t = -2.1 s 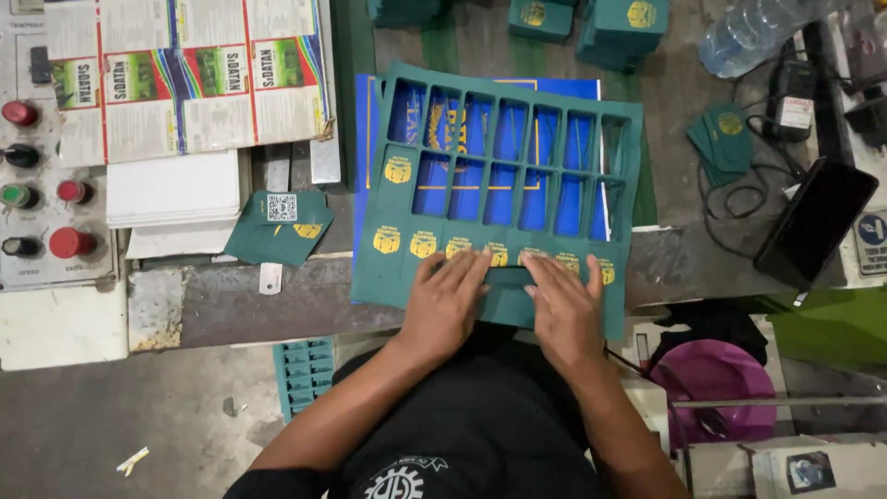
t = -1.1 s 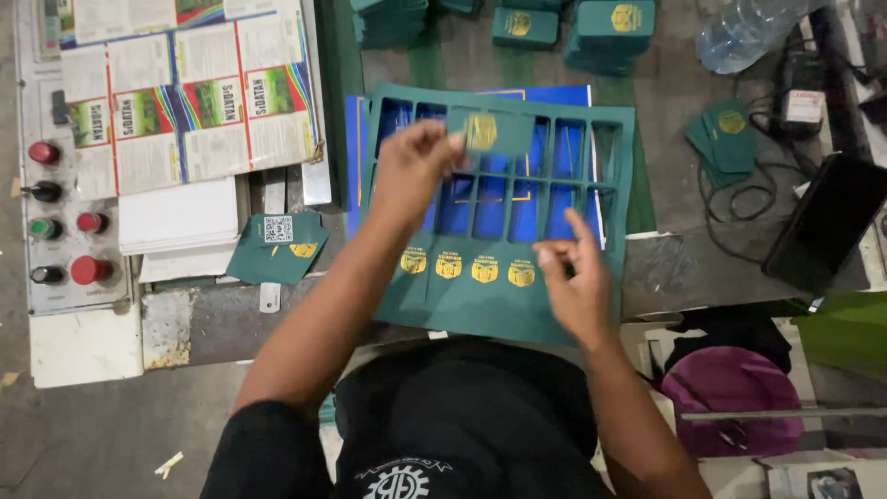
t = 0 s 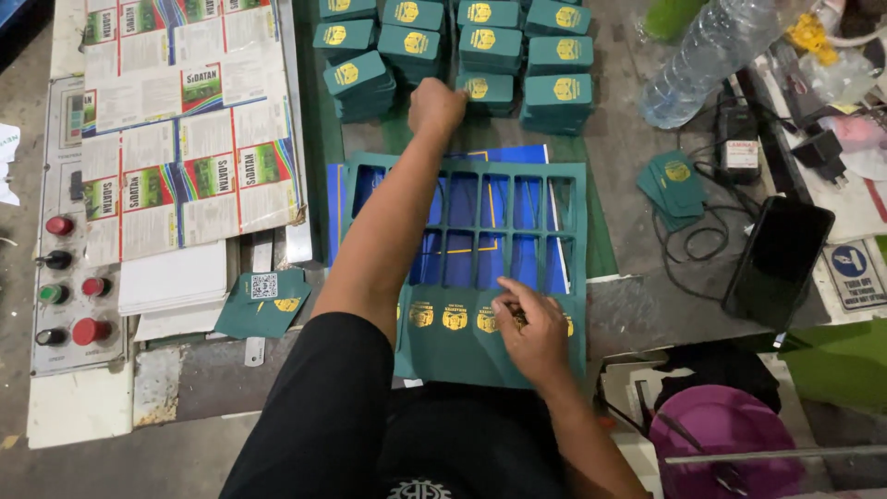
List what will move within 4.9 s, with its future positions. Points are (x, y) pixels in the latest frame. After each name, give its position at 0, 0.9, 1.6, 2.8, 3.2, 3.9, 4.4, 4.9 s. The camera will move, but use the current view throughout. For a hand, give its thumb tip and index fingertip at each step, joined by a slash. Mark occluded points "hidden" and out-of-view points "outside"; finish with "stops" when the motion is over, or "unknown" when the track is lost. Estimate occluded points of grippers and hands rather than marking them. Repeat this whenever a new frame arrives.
green die-cut sheet stack: (468, 266) (466, 249) (469, 246) (463, 239) (467, 235) (468, 256) (468, 257) (477, 259)
stack of green cards with yellow logo: (335, 250) (335, 250) (351, 236) (347, 245) (349, 238) (362, 263) (350, 269) (358, 261)
left hand: (466, 92)/(446, 94) (360, 216)/(339, 202) (366, 185)/(360, 205) (348, 197)/(349, 222) (342, 193)/(354, 218) (348, 203)/(360, 232) (330, 243)/(346, 215) (375, 271)/(353, 234)
right hand: (495, 305)/(501, 280) (441, 268)/(449, 233) (399, 222)/(394, 207) (394, 174)/(373, 183) (390, 171)/(380, 171) (393, 186)/(388, 191) (397, 187)/(391, 208) (406, 193)/(398, 205)

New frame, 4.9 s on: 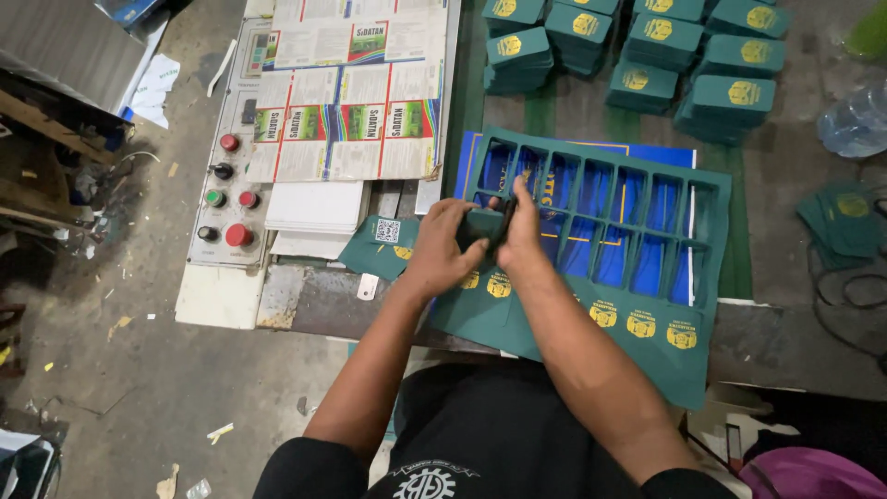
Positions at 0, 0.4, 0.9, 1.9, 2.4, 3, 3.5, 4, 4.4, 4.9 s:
stack of green cards with yellow logo: (482, 226) (481, 224) (485, 225) (482, 281) (435, 244) (469, 250) (561, 294) (591, 323) (600, 332) (598, 321)
left hand: (484, 245)/(472, 205) (487, 239)/(471, 210) (495, 244)/(486, 202) (456, 292)/(486, 264) (435, 251)/(432, 242) (472, 260)/(470, 252) (550, 306)/(526, 241) (572, 335)/(591, 298) (575, 340)/(576, 290) (563, 336)/(567, 286)
right hand: (522, 179)/(509, 191) (528, 177)/(504, 193) (546, 173)/(499, 180) (503, 192)/(492, 214) (510, 189)/(498, 211) (507, 210)/(504, 198) (581, 321)/(589, 285) (599, 351)/(601, 312) (606, 349)/(636, 301) (610, 341)/(637, 300)

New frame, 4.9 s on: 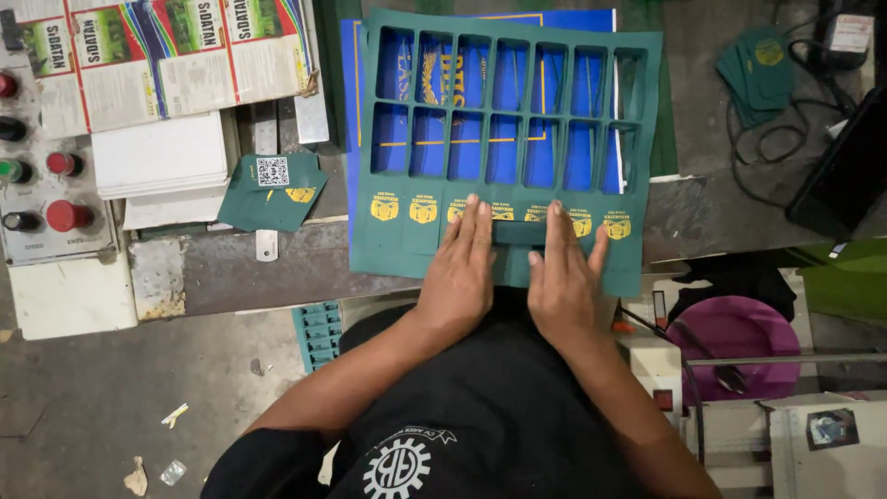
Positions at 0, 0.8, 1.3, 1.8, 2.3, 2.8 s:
stack of green cards with yellow logo: (518, 236) (525, 259) (513, 270) (512, 275) (492, 280) (486, 283)
left hand: (485, 258)/(481, 204) (488, 248)/(474, 199) (471, 215)/(495, 240) (477, 217)/(503, 241) (486, 221)/(505, 264) (482, 223)/(497, 268)
right hand: (532, 254)/(556, 207) (557, 270)/(558, 234) (556, 273)/(532, 253) (542, 283)/(530, 266) (526, 295)/(515, 278) (528, 292)/(519, 284)

